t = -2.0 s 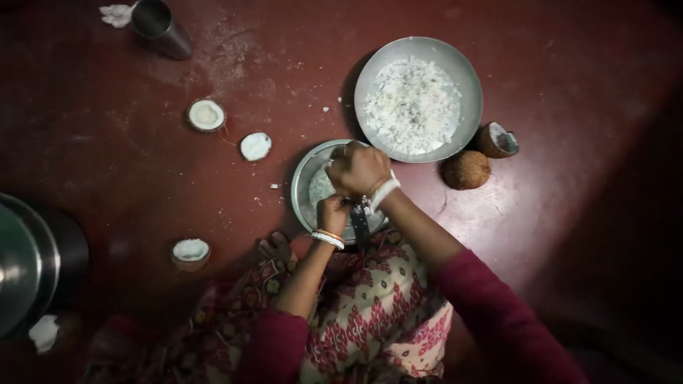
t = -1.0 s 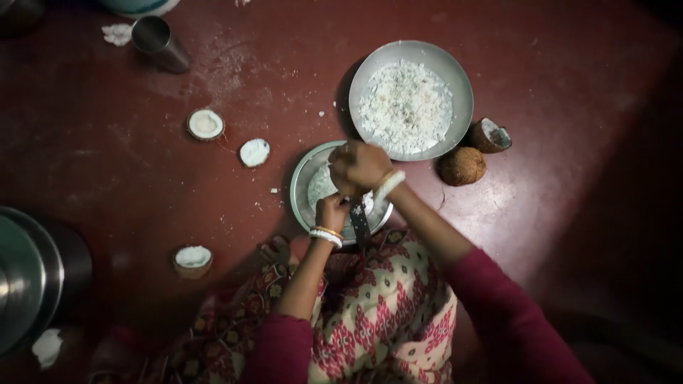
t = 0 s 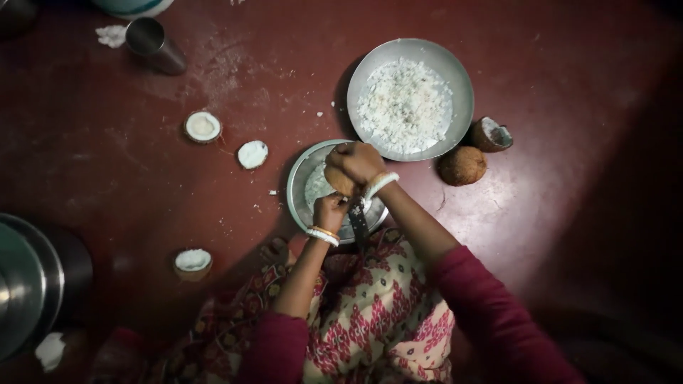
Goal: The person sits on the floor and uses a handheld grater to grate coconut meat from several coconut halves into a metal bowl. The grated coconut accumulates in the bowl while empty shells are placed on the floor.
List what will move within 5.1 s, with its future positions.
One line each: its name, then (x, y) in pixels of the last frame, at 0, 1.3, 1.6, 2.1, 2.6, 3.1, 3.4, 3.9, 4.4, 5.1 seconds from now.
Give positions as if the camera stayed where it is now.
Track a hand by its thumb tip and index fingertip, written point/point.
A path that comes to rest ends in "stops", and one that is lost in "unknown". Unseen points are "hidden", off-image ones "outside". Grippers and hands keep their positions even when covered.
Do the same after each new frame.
brown coconut half: (343, 177) (343, 177) (349, 188) (345, 171) (352, 188) (373, 165) (367, 175) (369, 176) (366, 182) (358, 166)
left hand: (353, 200)/(350, 199) (354, 202)/(349, 201) (354, 204)/(351, 198) (355, 201)/(353, 195) (355, 206)/(350, 206) (361, 203)/(352, 198) (354, 202)/(350, 197) (384, 165)/(379, 138) (369, 151)/(367, 144) (376, 151)/(367, 134)
right hand: (333, 159)/(335, 160) (335, 159)/(331, 165) (335, 173)/(329, 167) (334, 153)/(325, 157) (348, 184)/(345, 168) (387, 142)/(360, 141) (377, 150)/(357, 149) (368, 166)/(362, 149) (364, 159)/(355, 158) (352, 163)/(352, 152)

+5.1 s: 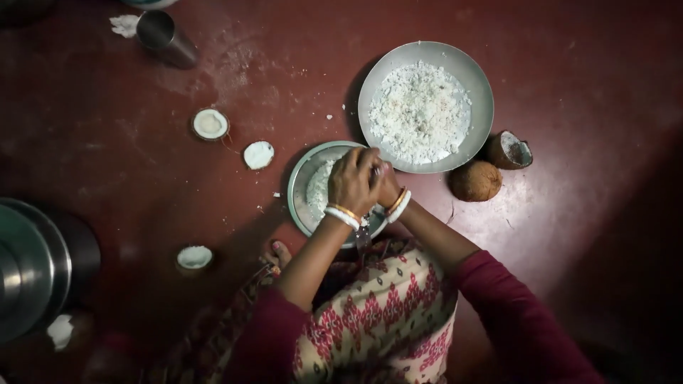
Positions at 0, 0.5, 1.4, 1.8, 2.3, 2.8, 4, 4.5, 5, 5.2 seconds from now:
brown coconut half: (365, 183) (370, 198) (369, 192) (371, 200) (366, 193) (390, 168) (376, 188) (363, 199) (367, 204) (371, 211)
left hand: (384, 173)/(376, 154) (384, 188)/(380, 169) (384, 175)/(379, 168) (374, 152)/(372, 155) (375, 148)/(366, 155) (373, 228)/(334, 188) (339, 174)/(339, 163) (377, 160)/(368, 168) (378, 162)/(371, 175) (383, 198)/(379, 183)
right hand: (360, 178)/(361, 167) (367, 192)/(364, 174) (368, 185)/(369, 172) (368, 172)/(364, 169) (364, 167)/(357, 164) (410, 150)/(389, 149) (377, 162)/(364, 158) (368, 176)/(360, 180) (368, 177)/(362, 183) (372, 197)/(370, 184)

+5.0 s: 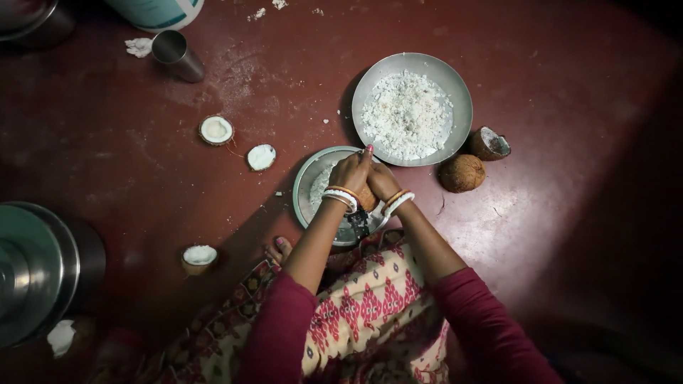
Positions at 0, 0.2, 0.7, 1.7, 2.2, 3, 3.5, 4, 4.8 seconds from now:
left hand: (370, 148)/(364, 163) (377, 176)/(372, 163) (375, 148)/(366, 154) (368, 167)/(364, 158) (361, 144)/(360, 153) (356, 148)/(357, 152) (347, 134)/(347, 154) (365, 169)/(356, 149) (362, 151)/(358, 132)
right hand: (361, 165)/(356, 173) (367, 181)/(364, 170) (361, 165)/(354, 169) (360, 179)/(357, 170) (359, 163)/(362, 166) (353, 174)/(349, 164) (344, 155)/(340, 165) (350, 178)/(350, 160) (353, 171)/(353, 157)

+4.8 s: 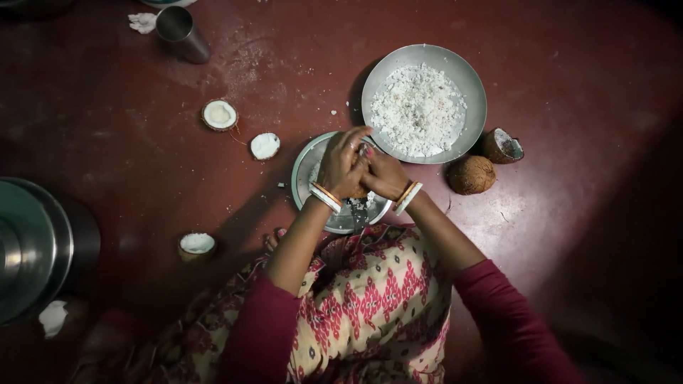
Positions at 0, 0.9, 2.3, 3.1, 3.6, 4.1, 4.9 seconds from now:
brown coconut half: (360, 179) (364, 179) (381, 146) (379, 155) (348, 170) (351, 174) (353, 174)
left hand: (371, 150)/(368, 130) (380, 167)/(371, 149) (361, 205)/(334, 166) (347, 151)/(345, 134) (359, 194)/(356, 190) stops
right hand: (359, 169)/(360, 154) (366, 172)/(365, 158) (410, 144)/(389, 135) (403, 146)/(382, 132) (343, 183)/(343, 154) (352, 157)/(345, 151) (338, 152)/(338, 157)

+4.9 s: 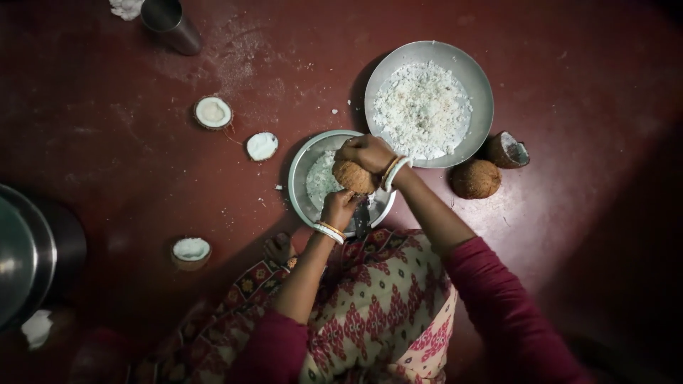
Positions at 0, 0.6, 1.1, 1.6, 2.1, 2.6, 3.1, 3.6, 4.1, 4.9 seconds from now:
brown coconut half: (355, 175) (347, 174) (348, 176) (348, 173) (356, 182) (356, 175) (349, 179) (394, 171) (366, 190) (367, 192)
left hand: (361, 198)/(357, 194) (357, 201)/(353, 198) (359, 198)/(357, 197) (355, 204)/(355, 197) (359, 199)/(356, 193) (362, 198)/(362, 192) (359, 206)/(360, 200) (345, 199)/(344, 184) (379, 170)/(376, 144) (374, 157)/(365, 156)
right hand: (340, 153)/(340, 156) (341, 155)/(342, 154) (340, 182)/(342, 154) (333, 170)/(341, 152) (347, 179)/(356, 163) (338, 160)/(336, 163) (337, 165)/(345, 167) (412, 145)/(380, 148) (367, 170)/(365, 158) (367, 159)/(365, 152)

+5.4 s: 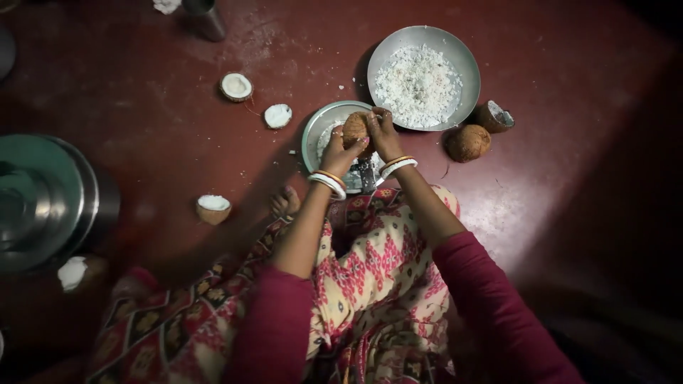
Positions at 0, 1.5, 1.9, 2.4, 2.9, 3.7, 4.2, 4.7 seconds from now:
brown coconut half: (359, 132) (369, 136) (360, 137) (359, 140) (367, 142) (357, 135) (396, 112) (387, 132)
left hand: (360, 138)/(352, 130) (357, 142)/(352, 137) (352, 144)/(348, 144) (364, 100)/(358, 110) (374, 124)/(370, 121) (360, 93)/(357, 102) (311, 107)/(301, 100) (295, 210)/(298, 205)
right hand: (369, 113)/(373, 108) (415, 224)/(418, 183) (360, 133)/(364, 112) (356, 128)/(359, 114) (363, 143)/(358, 124) (358, 116)/(358, 119) (415, 97)/(391, 100) (407, 113)/(383, 116)

